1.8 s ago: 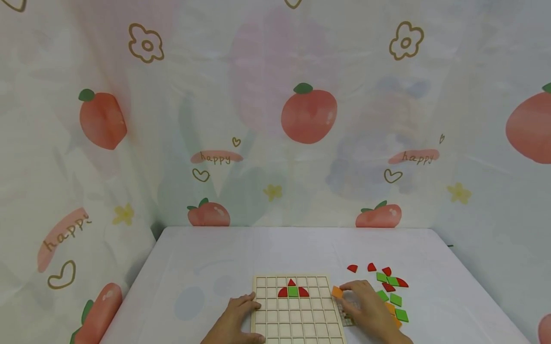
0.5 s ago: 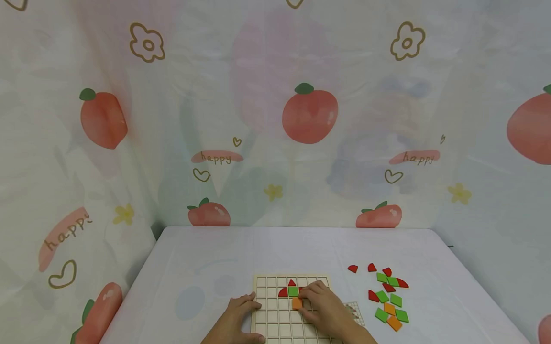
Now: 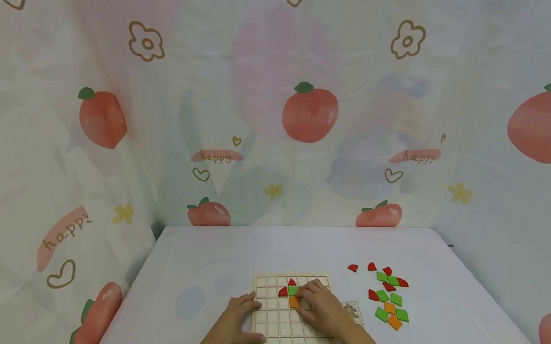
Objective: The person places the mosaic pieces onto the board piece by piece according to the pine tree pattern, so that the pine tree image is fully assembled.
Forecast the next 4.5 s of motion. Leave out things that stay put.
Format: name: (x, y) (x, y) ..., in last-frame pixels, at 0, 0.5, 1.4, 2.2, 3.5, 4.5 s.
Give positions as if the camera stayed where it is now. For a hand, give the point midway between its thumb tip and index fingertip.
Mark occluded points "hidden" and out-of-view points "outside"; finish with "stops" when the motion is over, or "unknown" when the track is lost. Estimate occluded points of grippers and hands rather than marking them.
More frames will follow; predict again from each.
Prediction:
right hand: (304, 300) (311, 302) (344, 300) (381, 296) (385, 293) (380, 295)

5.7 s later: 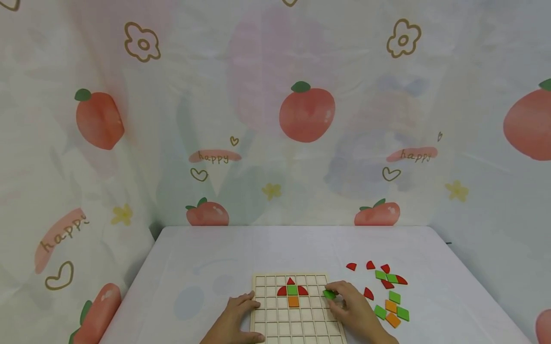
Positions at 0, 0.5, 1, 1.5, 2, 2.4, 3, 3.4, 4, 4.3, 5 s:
green square tile: (329, 294) (312, 300) (305, 301) stops
green square tile: (381, 312) (381, 312) (381, 312) (381, 312) (381, 312) (381, 312) (381, 312) (381, 312) (380, 310) (380, 309) (357, 304)
right hand: (334, 293) (317, 299) (310, 302) (310, 305) (328, 303) (349, 305) (373, 309) (385, 313) (385, 310) (385, 310) (363, 304)

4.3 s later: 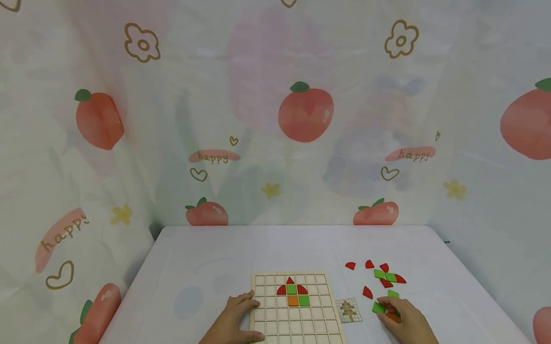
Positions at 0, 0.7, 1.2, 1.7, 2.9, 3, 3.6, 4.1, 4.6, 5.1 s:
green square tile: (379, 308) (356, 303) (333, 300) (312, 300) (280, 300) stops
right hand: (384, 308) (363, 303) (340, 299) (319, 301) (290, 303) (289, 303) (300, 305) (321, 304) (343, 301) (362, 295)

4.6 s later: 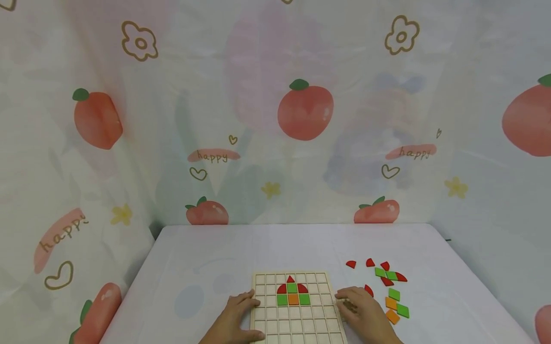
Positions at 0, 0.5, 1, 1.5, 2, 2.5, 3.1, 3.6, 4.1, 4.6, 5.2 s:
red quarter-circle tile: (368, 290) (368, 290) (368, 290) (368, 290) (368, 292) (358, 293) (341, 296) (326, 297) (316, 297) stops
right hand: (343, 300) (362, 294) (373, 290) (372, 289) (371, 291) (360, 291) (343, 291) (328, 295) (321, 297) (319, 298) (333, 296)

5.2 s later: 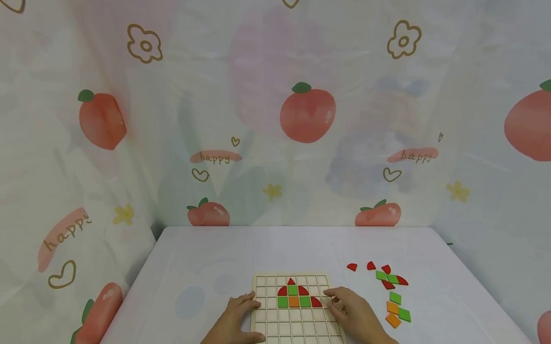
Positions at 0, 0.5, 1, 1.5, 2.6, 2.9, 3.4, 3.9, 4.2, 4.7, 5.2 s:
red quarter-circle tile: (388, 285) (388, 285) (388, 285) (388, 285) (387, 284) (386, 283) (377, 281) (358, 281) (345, 283) (326, 285) (306, 290)
right hand: (333, 298) (350, 299) (367, 299) (386, 299) (396, 287) (396, 286) (386, 284) (368, 284) (356, 286) (335, 287) (315, 292)

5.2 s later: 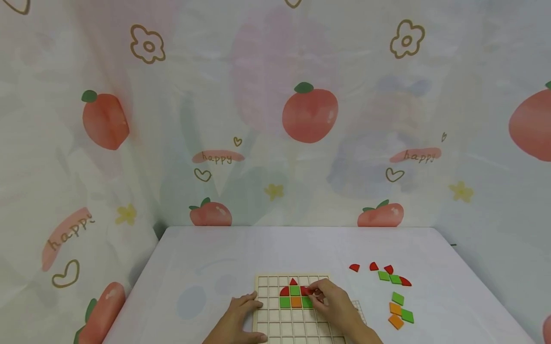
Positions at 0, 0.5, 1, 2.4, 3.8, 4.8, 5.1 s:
red quarter-circle tile: (308, 290) (289, 297) (275, 304) stops
right hand: (317, 292) (299, 298) (287, 305) (299, 303) (329, 309) (366, 305) (380, 306)

